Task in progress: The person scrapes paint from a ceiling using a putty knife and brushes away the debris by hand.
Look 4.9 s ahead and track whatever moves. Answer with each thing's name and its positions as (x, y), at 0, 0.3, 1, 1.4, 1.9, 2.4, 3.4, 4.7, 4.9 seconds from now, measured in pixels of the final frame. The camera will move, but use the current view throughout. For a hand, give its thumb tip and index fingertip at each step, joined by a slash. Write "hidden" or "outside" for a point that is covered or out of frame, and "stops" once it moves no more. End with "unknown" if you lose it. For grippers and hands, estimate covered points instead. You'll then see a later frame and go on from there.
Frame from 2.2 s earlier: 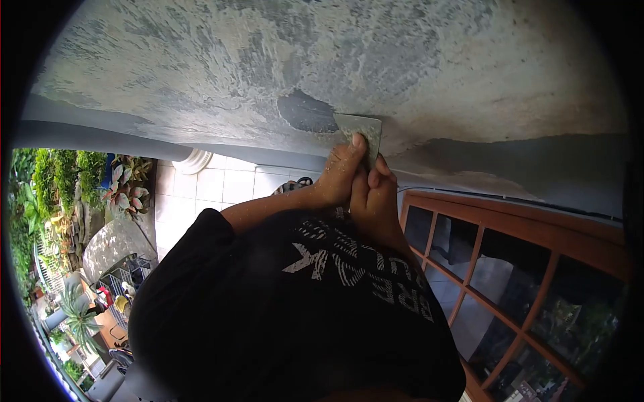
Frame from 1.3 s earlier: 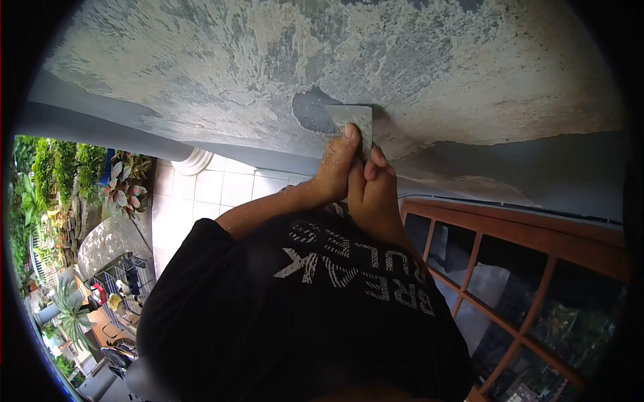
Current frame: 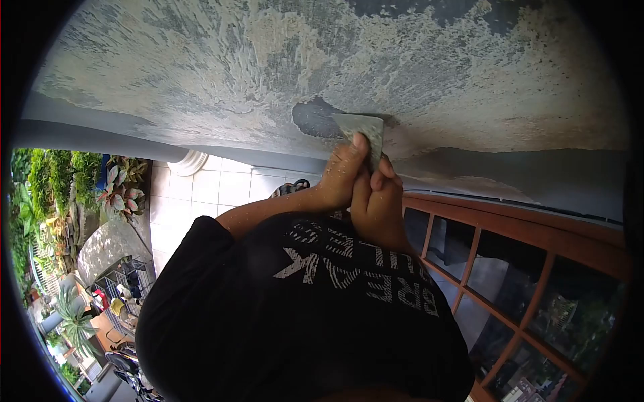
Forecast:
metal putty knife: (366, 137) (378, 145) (378, 143) (370, 138) (379, 144) stops
left hand: (355, 134)/(389, 174) (362, 141)/(392, 183) (367, 143)/(393, 184) (355, 139)/(386, 180) (360, 141)/(389, 184) stops
right hand: (363, 176)/(364, 174) (364, 182)/(367, 179) (369, 184)/(370, 182) (360, 182)/(361, 172) (364, 182)/(365, 173) (368, 180)/(369, 182) (367, 184)/(373, 190) stops

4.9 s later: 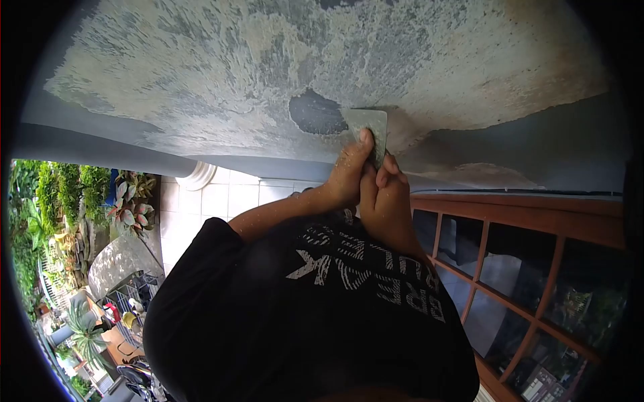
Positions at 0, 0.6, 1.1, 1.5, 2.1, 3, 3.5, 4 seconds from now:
metal putty knife: (372, 132) (372, 130) (348, 118) (364, 125) (368, 122) (369, 127) (365, 129) (361, 143)
left hand: (359, 129)/(390, 169) (359, 129)/(390, 166) (334, 118)/(372, 149) (353, 126)/(384, 165) (356, 119)/(390, 157) (355, 123)/(388, 162) (352, 129)/(385, 165) (352, 137)/(373, 177)
right hand: (366, 170)/(370, 174) (367, 170)/(371, 173) (354, 156)/(357, 153) (359, 168)/(365, 168) (362, 168)/(370, 153) (365, 166)/(368, 162) (358, 173)/(365, 177) (355, 174)/(351, 172)

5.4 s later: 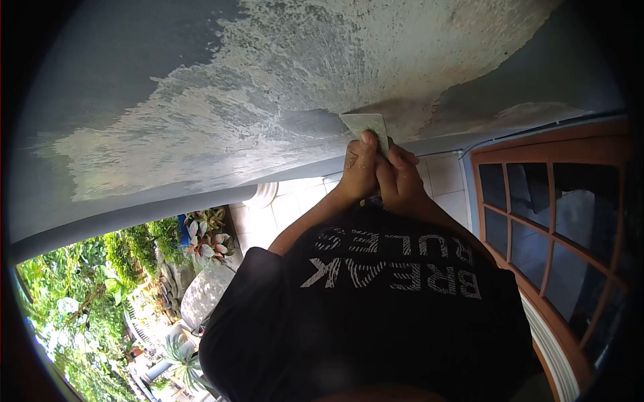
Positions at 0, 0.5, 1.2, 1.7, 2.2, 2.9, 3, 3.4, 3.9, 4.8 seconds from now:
metal putty knife: (371, 131) (373, 130) (366, 126) (374, 122) (364, 123) (349, 124) (370, 126) (372, 123) (368, 129) (372, 123)
left hand: (360, 131)/(394, 161) (360, 131)/(399, 163) (352, 126)/(395, 157) (356, 127)/(400, 161) (351, 127)/(394, 158) (339, 131)/(387, 152) (359, 130)/(399, 159) (356, 129)/(399, 155) (354, 131)/(393, 159) (359, 127)/(400, 158)
right hand: (378, 164)/(374, 159) (384, 163)/(373, 154) (382, 157)/(379, 149) (389, 164)/(388, 158) (383, 159)/(381, 154) (377, 158)/(370, 151) (386, 161)/(379, 152) (389, 158)/(390, 152) (385, 162)/(377, 150) (388, 161)/(384, 147)

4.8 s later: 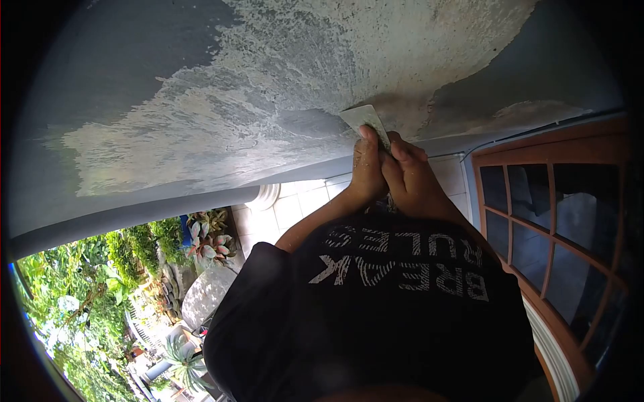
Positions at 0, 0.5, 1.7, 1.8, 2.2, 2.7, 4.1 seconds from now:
metal putty knife: (368, 123) (362, 125) (368, 125) (364, 121) (377, 126) (376, 119) (365, 110)
left hand: (356, 127)/(396, 156) (348, 128)/(388, 158) (355, 126)/(394, 154) (354, 123)/(395, 149) (362, 124)/(405, 157) (358, 122)/(399, 155) (342, 117)/(392, 149)
right hand: (385, 160)/(381, 146) (378, 158)/(374, 147) (374, 165)/(369, 155) (373, 154)/(367, 139) (379, 165)/(370, 173) (382, 162)/(378, 148) (379, 155)/(377, 154)

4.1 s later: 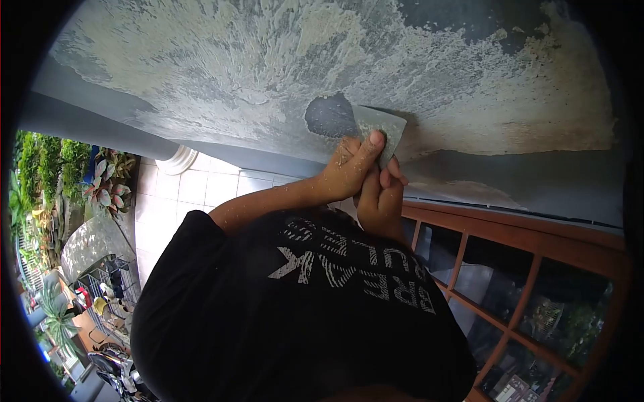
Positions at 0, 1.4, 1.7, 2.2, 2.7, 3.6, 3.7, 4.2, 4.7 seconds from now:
metal putty knife: (382, 134) (381, 146) (380, 143) (374, 130) (381, 141) (383, 141) (370, 126) (380, 139) (378, 137)
left hand: (376, 131)/(391, 177) (375, 140)/(383, 184) (372, 139)/(386, 184) (369, 129)/(386, 173) (373, 135)/(388, 180) (372, 135)/(391, 178) (358, 126)/(386, 168) (371, 136)/(387, 181) (369, 137)/(388, 180)
right hand: (365, 174)/(362, 172) (367, 179)/(371, 167) (365, 181)/(369, 174) (365, 176)/(369, 172) (371, 181)/(374, 177) (372, 182)/(374, 183) (369, 176)/(372, 177) (371, 182)/(372, 179) (366, 178)/(372, 164)

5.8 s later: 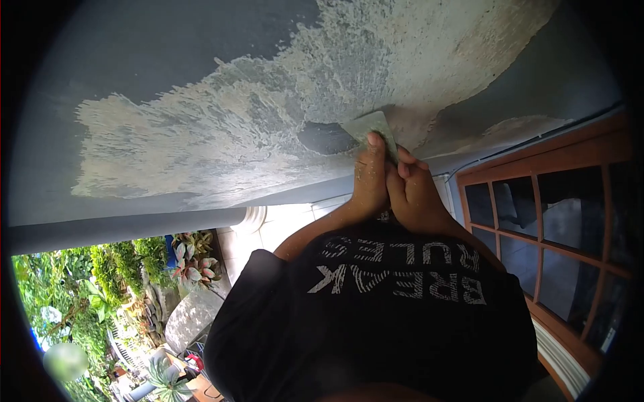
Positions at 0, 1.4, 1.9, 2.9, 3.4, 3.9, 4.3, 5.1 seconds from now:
metal putty knife: (375, 131) (363, 126) (383, 130) (379, 133) (375, 133) (378, 130) (378, 134) (373, 126)
left hand: (364, 133)/(406, 158) (342, 131)/(401, 159) (362, 132)/(415, 162) (362, 135)/(411, 161) (355, 137)/(408, 169) (362, 133)/(413, 159) (359, 136)/(411, 162) (356, 131)/(410, 162)
right hand: (388, 170)/(391, 164) (390, 168)/(390, 162) (399, 174)/(399, 168) (392, 172)/(395, 169) (390, 181)/(402, 187) (396, 177)/(394, 154) (393, 179)/(394, 169) (390, 174)/(395, 162)

